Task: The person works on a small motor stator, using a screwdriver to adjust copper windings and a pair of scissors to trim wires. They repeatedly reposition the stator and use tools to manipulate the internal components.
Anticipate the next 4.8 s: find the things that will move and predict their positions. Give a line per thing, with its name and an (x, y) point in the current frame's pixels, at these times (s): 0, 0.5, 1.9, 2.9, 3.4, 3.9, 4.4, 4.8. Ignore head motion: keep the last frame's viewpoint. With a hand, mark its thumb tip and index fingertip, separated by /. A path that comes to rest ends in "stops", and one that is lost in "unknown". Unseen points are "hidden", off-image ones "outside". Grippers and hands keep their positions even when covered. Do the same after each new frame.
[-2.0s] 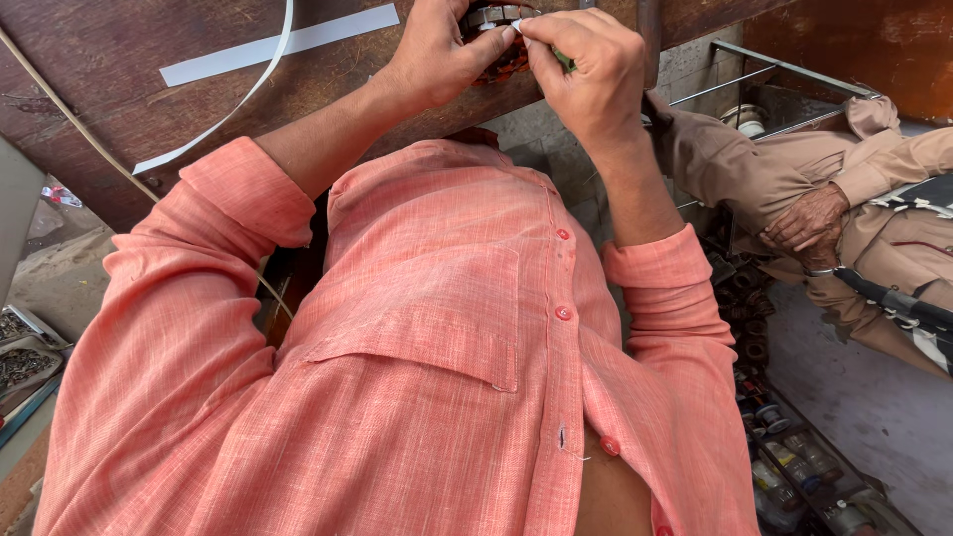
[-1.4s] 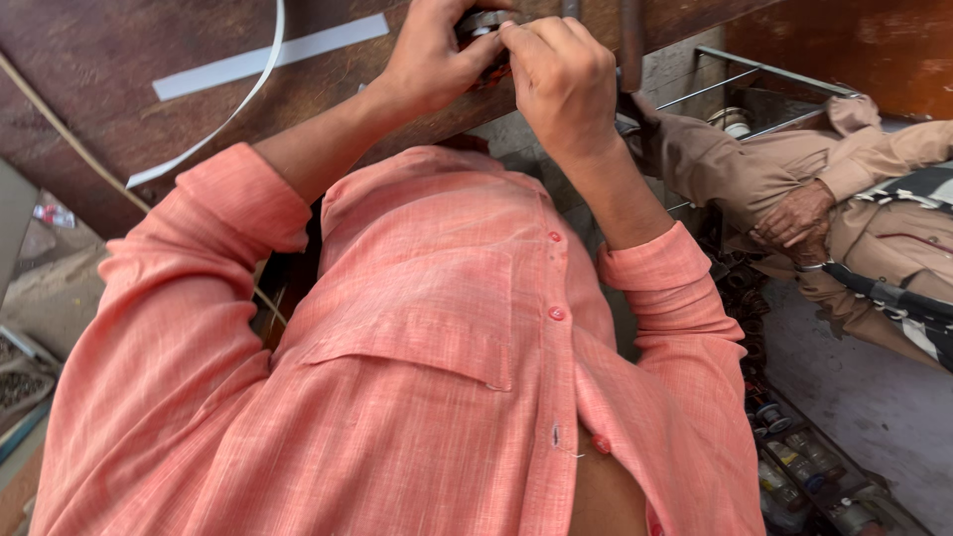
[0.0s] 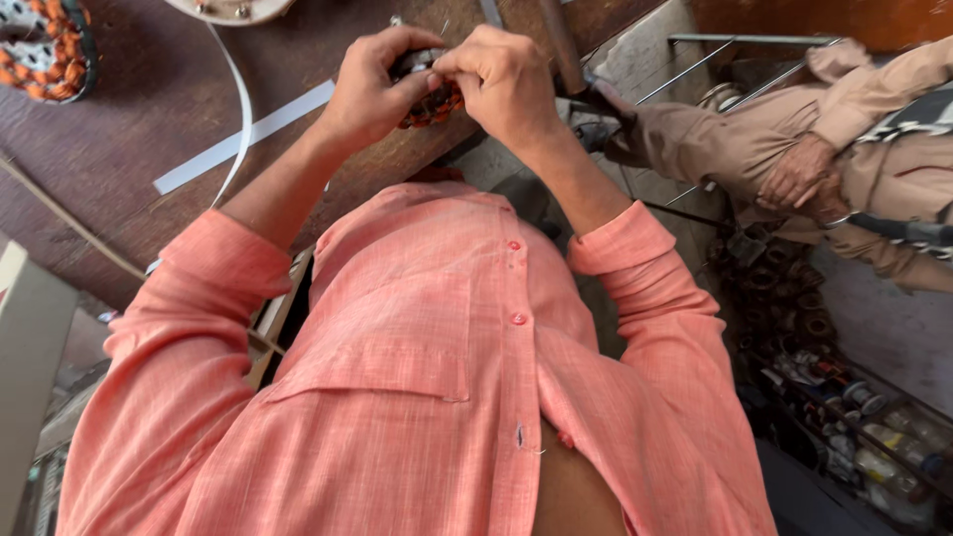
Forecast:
copper-wound motor stator with shaft: (426, 86) (428, 69) (432, 48) (443, 110) (462, 166) (477, 167) (484, 168) (489, 166)
small white insulation paper piece: (429, 64) (449, 49) hidden hidden hidden hidden hidden hidden
left hand: (436, 80)/(436, 47) (449, 63)/(450, 29) (437, 35)/outside (439, 137)/(436, 89) (471, 200)/(476, 142) (486, 207)/(496, 156) (495, 204)/(497, 162) (500, 204)/(499, 163)
right hand: (450, 63)/(440, 64) (460, 53)/(460, 31) (452, 19)/(466, 32) (512, 95)/(496, 52) (534, 187)/(531, 139) (545, 198)/(554, 139) (552, 197)/(557, 164) (553, 193)/(550, 146)

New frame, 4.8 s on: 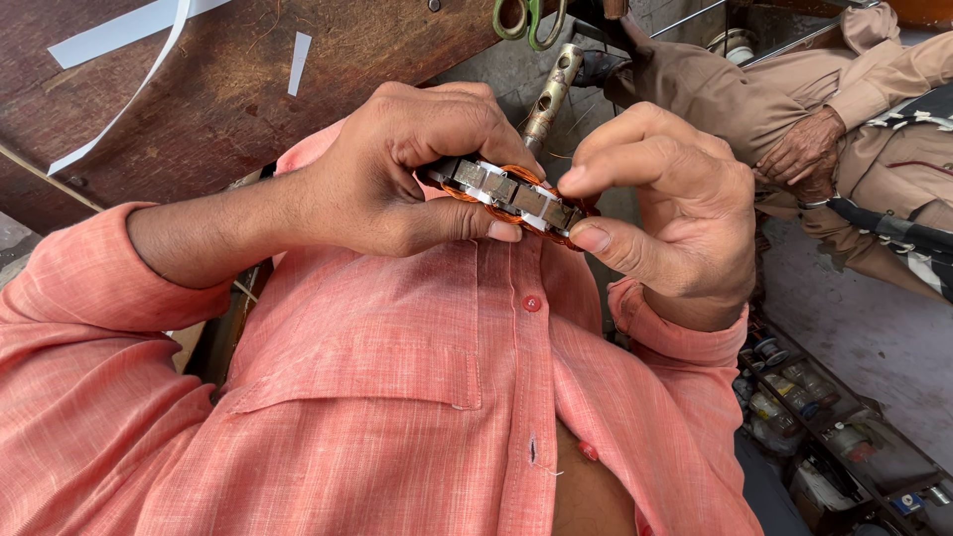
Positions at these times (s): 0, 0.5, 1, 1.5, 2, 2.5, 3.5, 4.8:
copper-wound motor stator with shaft: (506, 195) (501, 197) (507, 206) (504, 214) (496, 200) (490, 162) (486, 136) (472, 125)
left hand: (513, 242)/(518, 194) (508, 242)/(516, 191) (508, 243)/(525, 195) (502, 254)/(527, 200) (500, 240)/(520, 188) (493, 208)/(495, 150) (484, 169)/(485, 118) (481, 194)/(520, 178)
right hand: (575, 239)/(578, 183) (571, 239)/(582, 187) (595, 224)/(602, 196) (581, 252)/(584, 218) (587, 219)/(589, 187) (593, 156)/(599, 148) (566, 116)/(557, 119) (541, 149)/(555, 130)

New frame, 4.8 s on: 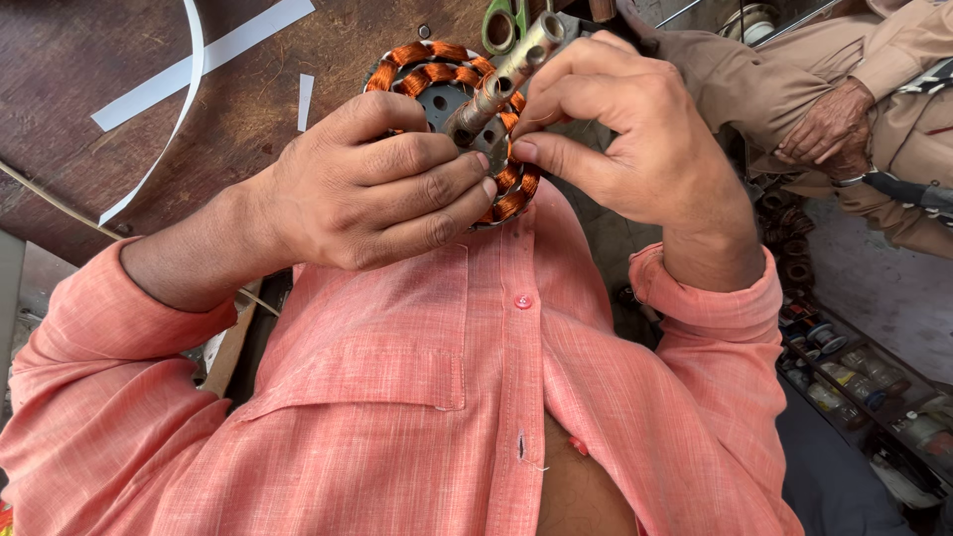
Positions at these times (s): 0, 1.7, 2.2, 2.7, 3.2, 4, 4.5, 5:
copper-wound motor stator with shaft: (451, 134) (420, 59) (477, 70) (517, 51) outside outside outside outside
left hand: (461, 201)/(497, 183) (413, 64)/(402, 28) (476, 90)/(466, 60) (532, 74)/(517, 36) outside outside outside outside

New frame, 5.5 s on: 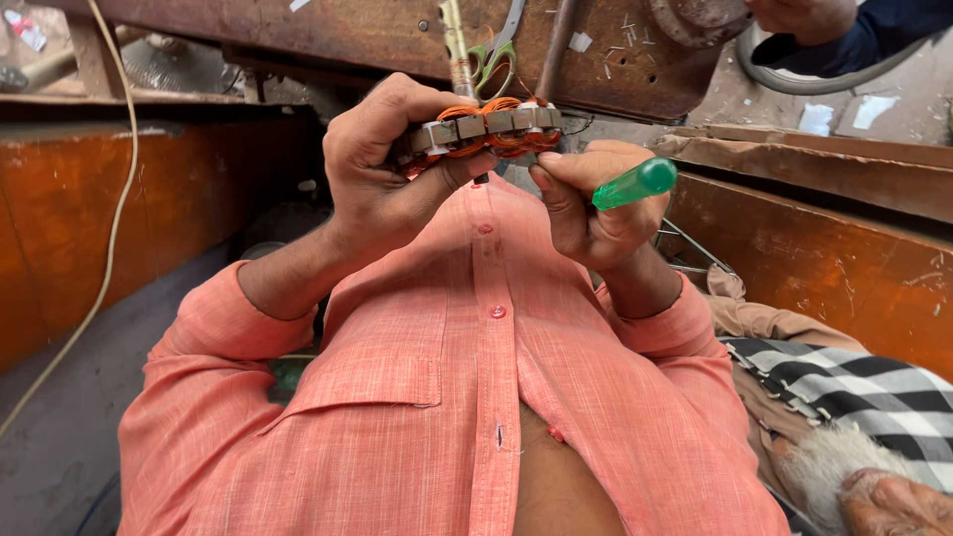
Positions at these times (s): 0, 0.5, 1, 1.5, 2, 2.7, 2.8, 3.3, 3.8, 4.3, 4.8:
copper-wound motor stator with shaft: (476, 134) (318, 96) outside outside outside (141, 16) (137, 13) outside outside (93, 0) outside
green-handled screwdriver: (603, 195) (270, 95) (115, 132) (37, 112) (442, 221) (272, 72) (271, 79) outside outside outside outside
left hand: (489, 158)/(471, 109) (320, 139)/(296, 82) (113, 34)/(102, 0) (94, 44)/outside (121, 30)/outside (155, 75)/outside (157, 77)/outside (129, 71)/outside (102, 37)/outside (117, 70)/outside (124, 75)/outside
right hand: (539, 164)/(556, 163) (424, 165)/(437, 146) (307, 176)/(303, 156) (257, 162)/(248, 137) (482, 269)/(481, 200) (268, 109)/(329, 76) (255, 108)/(313, 64) (230, 32)/(288, 15) (272, 158)/(292, 161) (267, 54)/(353, 4) outside

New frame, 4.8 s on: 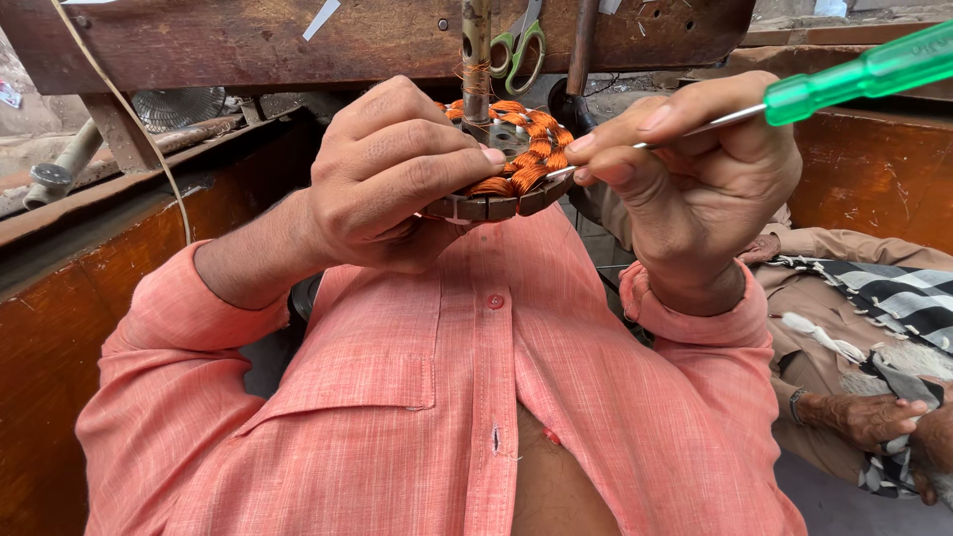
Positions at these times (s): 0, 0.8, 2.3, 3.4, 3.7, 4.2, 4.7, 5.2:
copper-wound motor stator with shaft: (488, 161) (449, 81) (427, 3) (415, 10) (416, 1) (418, 15) (415, 11) (418, 6)
left hand: (488, 203)/(499, 157) (460, 82)/(447, 50) (448, 2)/outside (430, 1)/outside outside outside outside outside

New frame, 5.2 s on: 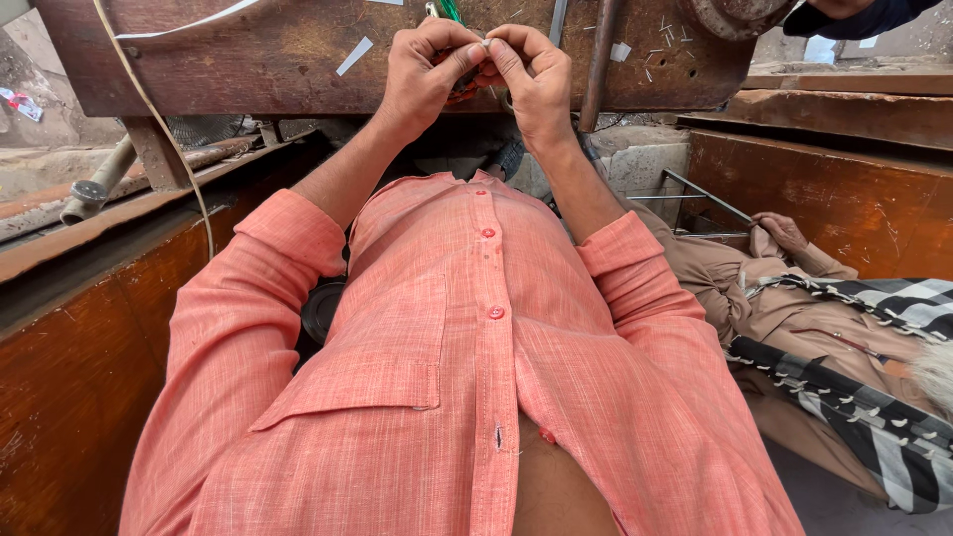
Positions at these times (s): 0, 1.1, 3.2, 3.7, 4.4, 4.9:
copper-wound motor stator with shaft: (459, 71) (452, 62) (457, 63) (457, 73) (461, 102) (458, 97)
small white insulation paper piece: (485, 43) (472, 46) (455, 36) (472, 72) hidden hidden
left hand: (480, 51)/(482, 50) (466, 57)/(462, 23) (480, 43)/(476, 14) (471, 80)/(469, 40) (466, 121)/(455, 90) (460, 116)/(451, 78)
right hand: (498, 44)/(487, 36) (479, 55)/(479, 46) (484, 40)/(469, 31) (483, 75)/(495, 40) (470, 119)/(483, 85) (470, 110)/(480, 74)

